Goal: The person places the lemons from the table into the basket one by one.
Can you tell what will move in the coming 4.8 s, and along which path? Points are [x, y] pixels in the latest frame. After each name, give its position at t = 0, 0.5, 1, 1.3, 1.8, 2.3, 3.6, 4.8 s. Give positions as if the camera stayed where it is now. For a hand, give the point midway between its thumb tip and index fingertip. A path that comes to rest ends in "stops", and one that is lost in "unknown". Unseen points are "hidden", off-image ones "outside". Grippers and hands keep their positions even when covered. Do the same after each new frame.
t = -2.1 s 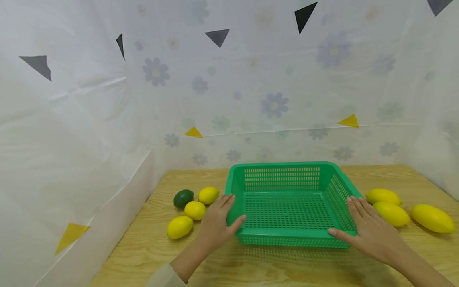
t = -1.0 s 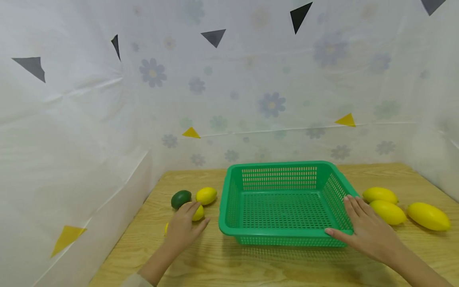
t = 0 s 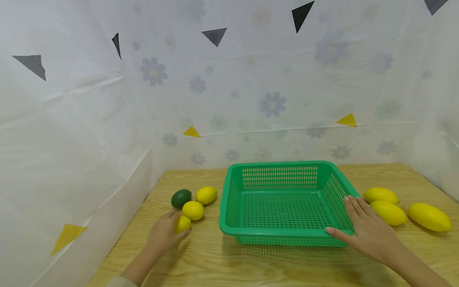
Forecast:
yellow lemon: [179, 226] [179, 226] [179, 226] [179, 226] [180, 223] [181, 218] [197, 204] [218, 192]
left hand: [188, 222] [184, 225] [183, 226] [182, 226] [183, 223] [184, 218] [201, 203] [221, 192]

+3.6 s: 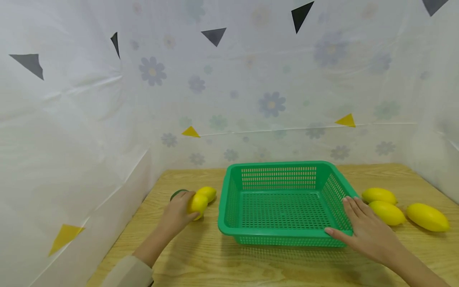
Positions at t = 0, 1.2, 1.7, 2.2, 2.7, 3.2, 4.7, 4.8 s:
yellow lemon: [196, 204] [217, 192] [231, 188] [239, 190] [246, 195] [252, 205] [259, 221] [259, 221]
left hand: [200, 204] [220, 192] [234, 188] [242, 190] [250, 195] [255, 206] [261, 223] [261, 223]

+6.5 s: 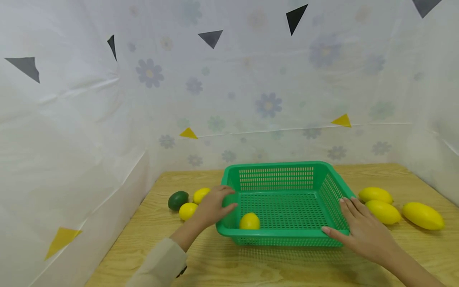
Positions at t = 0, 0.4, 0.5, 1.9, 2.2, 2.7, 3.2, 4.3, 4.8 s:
yellow lemon: [189, 212] [189, 212] [189, 212] [189, 212] [189, 212] [191, 213] [191, 212] [194, 212] [196, 206]
left hand: [239, 199] [229, 195] [227, 195] [204, 206] [200, 208] [196, 211] [195, 212] [198, 213] [200, 206]

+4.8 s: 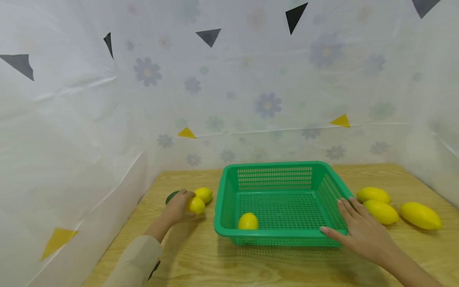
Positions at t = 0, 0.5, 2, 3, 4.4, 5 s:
yellow lemon: [194, 206] [193, 199] [202, 186] [219, 181] [240, 185] [247, 192]
left hand: [198, 206] [197, 199] [207, 185] [223, 181] [243, 186] [250, 193]

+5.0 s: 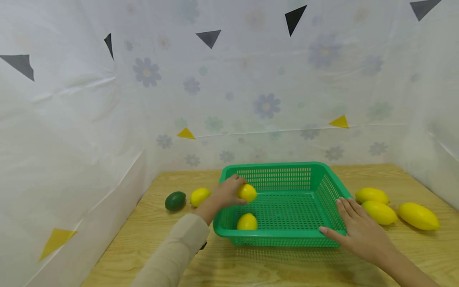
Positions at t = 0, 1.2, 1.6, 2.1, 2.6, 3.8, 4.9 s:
yellow lemon: [246, 193] [250, 201] [249, 204] [247, 205] stops
left hand: [249, 194] [254, 202] [254, 203] [253, 206] [253, 199] [232, 181] [211, 185]

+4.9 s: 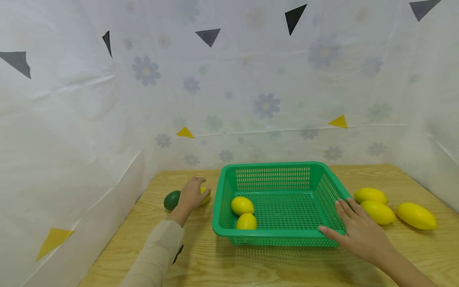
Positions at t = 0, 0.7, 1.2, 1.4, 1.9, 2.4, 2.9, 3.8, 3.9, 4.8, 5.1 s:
yellow lemon: [201, 196] [201, 196] [201, 195] [201, 195] [202, 195] [203, 195] [205, 196] [208, 183] [208, 183] [215, 176] [219, 175]
left hand: [210, 185] [208, 190] [207, 193] [206, 194] [206, 194] [207, 196] [209, 196] [212, 183] [212, 182] [219, 176] [223, 175]

